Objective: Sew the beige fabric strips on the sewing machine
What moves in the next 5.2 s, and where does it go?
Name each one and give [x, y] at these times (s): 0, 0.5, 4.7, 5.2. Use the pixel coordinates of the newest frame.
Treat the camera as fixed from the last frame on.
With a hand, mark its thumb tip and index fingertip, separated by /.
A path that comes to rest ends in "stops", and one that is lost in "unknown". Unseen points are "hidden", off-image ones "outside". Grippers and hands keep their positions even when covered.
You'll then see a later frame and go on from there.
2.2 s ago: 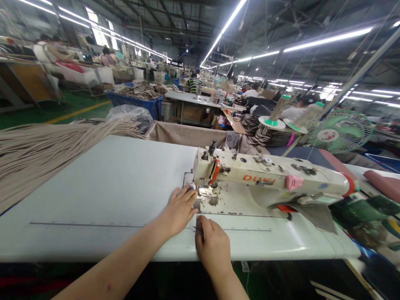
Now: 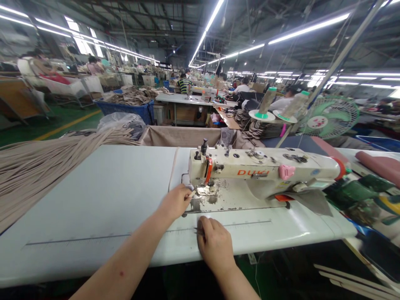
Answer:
beige fabric strip: [173, 169] [177, 184] [202, 214] [202, 211]
left hand: [189, 196]/[192, 198] [194, 211]/[198, 203] [193, 214]/[204, 209] [198, 213]/[203, 209]

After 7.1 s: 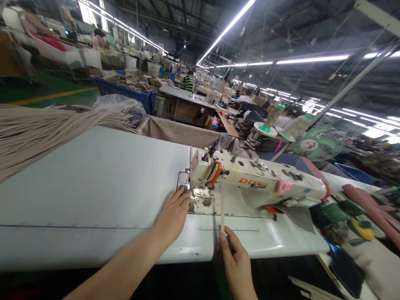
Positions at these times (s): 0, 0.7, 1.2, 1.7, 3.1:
beige fabric strip: [191, 158] [193, 156] [193, 156] [193, 155] [147, 167]
beige fabric strip: [223, 227] [207, 235] [193, 223] [192, 219] [190, 201]
small dark thread snips: hidden [215, 248] [202, 237] [199, 233] [176, 213]
left hand: [183, 206]/[192, 201] [184, 189]/[189, 181] unknown
right hand: [222, 235]/[220, 227] [208, 240]/[206, 226] [195, 231]/[193, 217] [195, 229]/[192, 215] [175, 201]/[167, 210]

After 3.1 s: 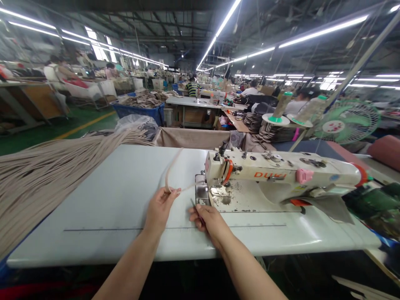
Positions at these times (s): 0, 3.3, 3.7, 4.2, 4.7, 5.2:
beige fabric strip: [168, 172] [109, 168] stops
beige fabric strip: [209, 200] [212, 199] [212, 199] [212, 199] [213, 207] [212, 203]
small dark thread snips: [198, 212] [216, 221] [218, 222] [221, 223] [224, 225] [228, 225]
left hand: [177, 191]/[175, 191] [149, 208]/[153, 205] [199, 214]/[207, 206] [209, 213]/[212, 205] [212, 217]/[213, 204] [212, 220]/[212, 203]
right hand: [195, 202]/[190, 211] [221, 220]/[215, 207] unknown

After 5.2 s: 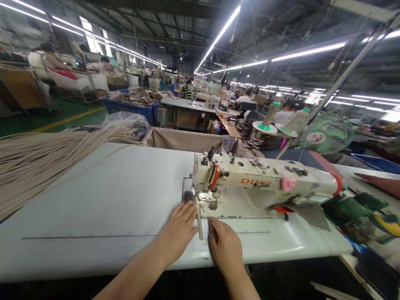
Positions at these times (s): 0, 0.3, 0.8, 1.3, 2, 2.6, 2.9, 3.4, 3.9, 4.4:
beige fabric strip: [198, 208] [197, 202] [196, 195] hidden hidden [187, 163] [186, 164] [174, 172] [176, 179] [167, 205]
left hand: [197, 226]/[199, 208] [197, 225]/[199, 208] [197, 220]/[198, 203] [196, 214]/[197, 200] [195, 211]/[198, 199] [197, 186]/[202, 180] [194, 190]/[196, 189] [190, 198]/[191, 200] [194, 206]/[196, 208] [196, 229]/[201, 208]
right hand: [217, 233]/[210, 218] [216, 233]/[210, 220] [215, 232]/[210, 222] [214, 230]/[210, 223] [215, 231]/[210, 223] [215, 231]/[210, 224] [216, 232]/[210, 225] stops

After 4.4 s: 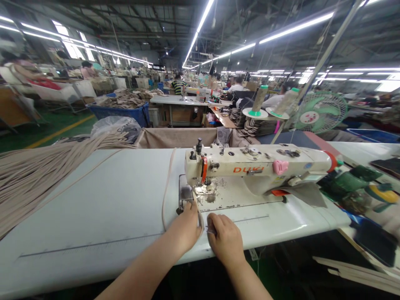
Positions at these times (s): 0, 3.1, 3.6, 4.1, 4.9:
beige fabric strip: [164, 204] hidden hidden [197, 236] [198, 217]
beige fabric strip: hidden hidden [306, 284] [332, 284] [303, 240]
small dark thread snips: [210, 228] hidden outside [342, 293] hidden

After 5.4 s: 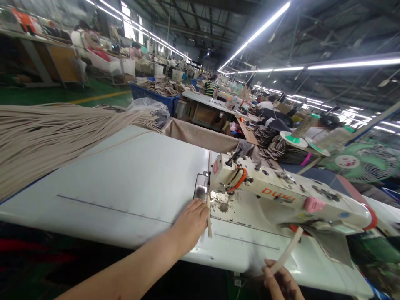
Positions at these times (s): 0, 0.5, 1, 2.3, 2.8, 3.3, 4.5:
beige fabric strip: [208, 198] [209, 171] [210, 162] hidden [210, 159] [207, 160] [163, 174]
beige fabric strip: [292, 277] [267, 262] [244, 248] [209, 217] [210, 214] [211, 214] [210, 204]
small dark thread snips: hidden hidden [251, 273] [214, 232] [212, 227] [216, 227] [183, 204]
left hand: [205, 218]/[211, 211] [208, 220]/[210, 211] [204, 209]/[209, 202] unknown

